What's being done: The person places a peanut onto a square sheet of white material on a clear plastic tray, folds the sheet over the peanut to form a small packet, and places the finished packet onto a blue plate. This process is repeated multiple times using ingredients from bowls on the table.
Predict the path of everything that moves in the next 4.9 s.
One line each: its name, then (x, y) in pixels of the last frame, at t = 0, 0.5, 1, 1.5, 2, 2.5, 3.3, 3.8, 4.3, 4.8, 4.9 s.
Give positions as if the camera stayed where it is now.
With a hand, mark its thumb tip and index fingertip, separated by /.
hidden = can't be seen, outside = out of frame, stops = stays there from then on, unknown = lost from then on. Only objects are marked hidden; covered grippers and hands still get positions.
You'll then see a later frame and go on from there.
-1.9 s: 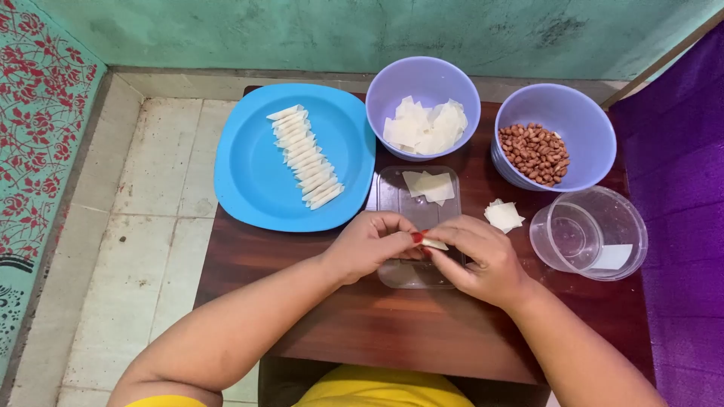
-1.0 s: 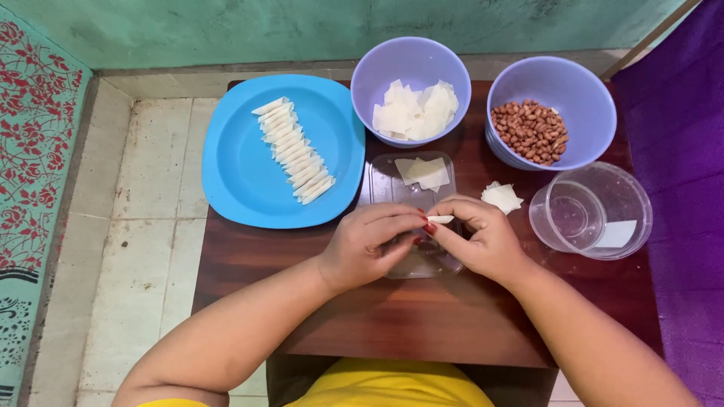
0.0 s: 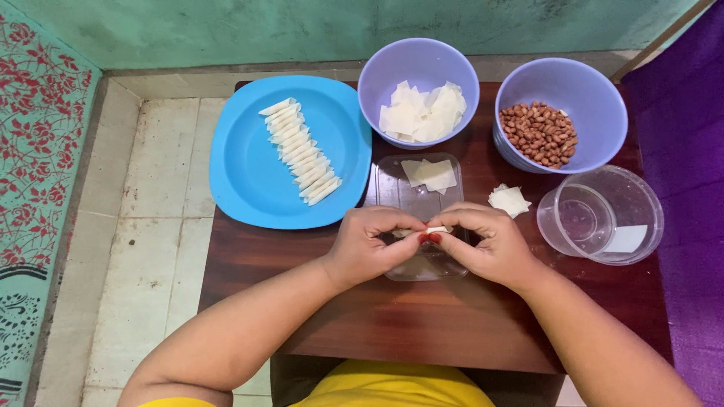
rolled white packet: (423, 232) (424, 235) (334, 148) (273, 93) (276, 97) (277, 98) (272, 102) (270, 109) stops
left hand: (421, 236)/(423, 231) (421, 241)/(424, 235) (332, 152)/(338, 148) (270, 97)/(268, 96) (272, 100)/(270, 98) (268, 100)/(268, 100) (258, 92)/(263, 88) (331, 132)/(314, 106) (340, 148)/(325, 114) (379, 100)/(390, 83) (400, 81)/(399, 92)
right hand: (438, 236)/(429, 229) (435, 237)/(429, 237) (440, 223)/(436, 194) (435, 233)/(427, 203) (431, 240)/(423, 215) (430, 240)/(423, 219) (432, 240)/(422, 219) (426, 234)/(417, 221) (427, 236)/(418, 220) (426, 233)/(417, 224) (426, 235)/(417, 228)

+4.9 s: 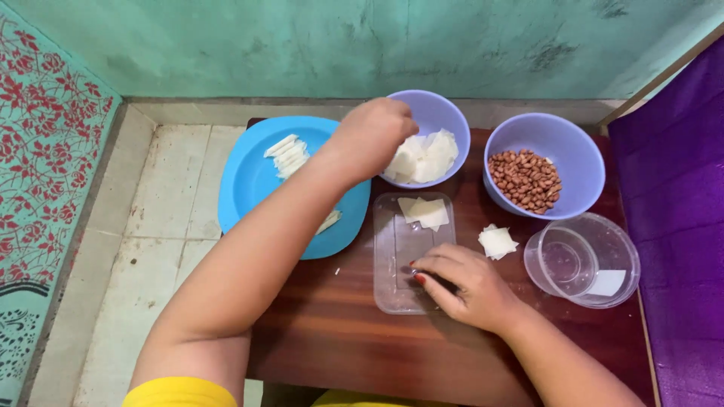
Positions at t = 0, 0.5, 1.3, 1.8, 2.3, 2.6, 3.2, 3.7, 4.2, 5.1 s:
white wrapper sheet: hidden hidden (414, 170) (422, 273) (420, 280) (409, 272) (411, 268) (409, 274) (414, 265) (416, 263)
left hand: (402, 130)/(401, 139) (403, 137)/(407, 140) (405, 161)/(420, 149) (408, 272)/(429, 247) (404, 277)/(416, 259) (393, 268)/(405, 271) (402, 267)/(399, 272) (397, 271)/(401, 263) (406, 275)/(408, 263) (412, 266)/(425, 239)
right hand: (421, 276)/(413, 268) (426, 278)/(420, 272) (430, 265)/(428, 241) (432, 276)/(434, 222) (425, 288)/(422, 240) (440, 284)/(424, 260) (429, 279)/(426, 276) (433, 274)/(428, 267) (423, 286)/(429, 268) (439, 288)/(429, 263)

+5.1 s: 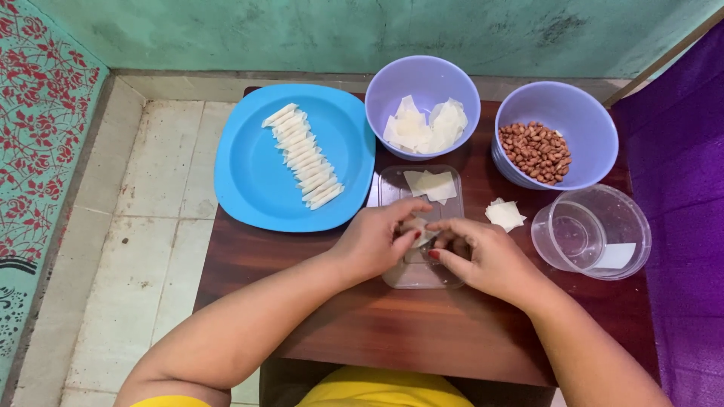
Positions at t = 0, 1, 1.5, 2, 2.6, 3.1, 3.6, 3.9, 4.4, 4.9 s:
left hand: (416, 235)/(429, 207) (416, 235)/(422, 236) (422, 238)/(425, 232) (418, 248)/(417, 239) (413, 248)/(417, 231) (402, 231)/(411, 230) (405, 236)/(410, 238) (401, 236)/(408, 239) (406, 246)/(408, 246) (409, 249)/(410, 250)
right hand: (443, 256)/(433, 232) (447, 246)/(435, 253) (452, 252)/(434, 263) (440, 254)/(438, 248) (448, 246)/(443, 237) (463, 237)/(441, 238) (466, 236)/(441, 234) (461, 238)/(436, 241) (464, 234)/(435, 228) (461, 237)/(428, 231)

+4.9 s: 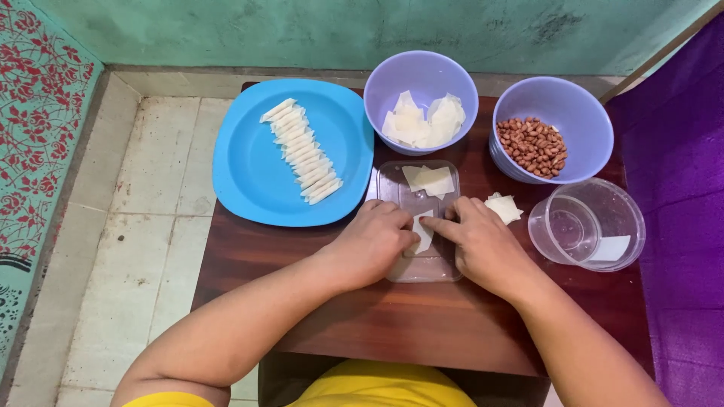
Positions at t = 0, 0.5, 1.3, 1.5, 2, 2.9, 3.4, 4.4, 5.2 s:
white wrapper sheet: (422, 232) (418, 233) (419, 234) (420, 232) (417, 232) (416, 226) (414, 220) stops
left hand: (407, 243)/(408, 245) (407, 236)/(407, 238) (407, 236)/(415, 221) (408, 236)/(414, 221) (406, 249)/(419, 209) (411, 247)/(414, 213) (412, 251)/(410, 241) stops
right hand: (459, 232)/(426, 226) (459, 232)/(430, 228) (457, 233)/(426, 225) (463, 227)/(439, 214) (600, 155)/(597, 136) (531, 136)/(531, 130) (458, 233)/(452, 230) (428, 237)/(421, 236) (424, 237)/(422, 238)

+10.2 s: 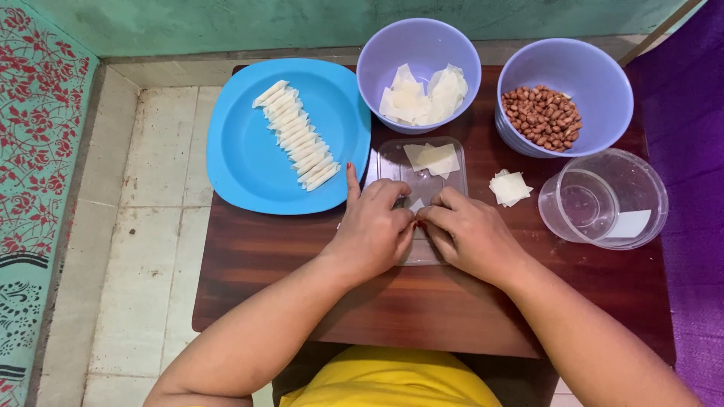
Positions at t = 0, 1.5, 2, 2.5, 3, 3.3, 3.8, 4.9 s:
white wrapper sheet: (416, 209) (415, 213) (415, 214) (422, 218) (434, 229) (427, 244) (435, 227) (421, 222)
left hand: (410, 223)/(408, 218) (410, 218)/(408, 211) (409, 214)/(405, 211) (416, 219)/(411, 214) (423, 234)/(428, 236) (425, 240)/(427, 248) (428, 228)/(427, 210) (419, 227)/(423, 218)
right hand: (431, 221)/(426, 221) (426, 222)/(423, 217) (427, 223)/(420, 217) (449, 215)/(435, 195) (435, 245)/(430, 225) (434, 245)/(430, 234) (442, 233)/(439, 232) (436, 226)/(435, 221)

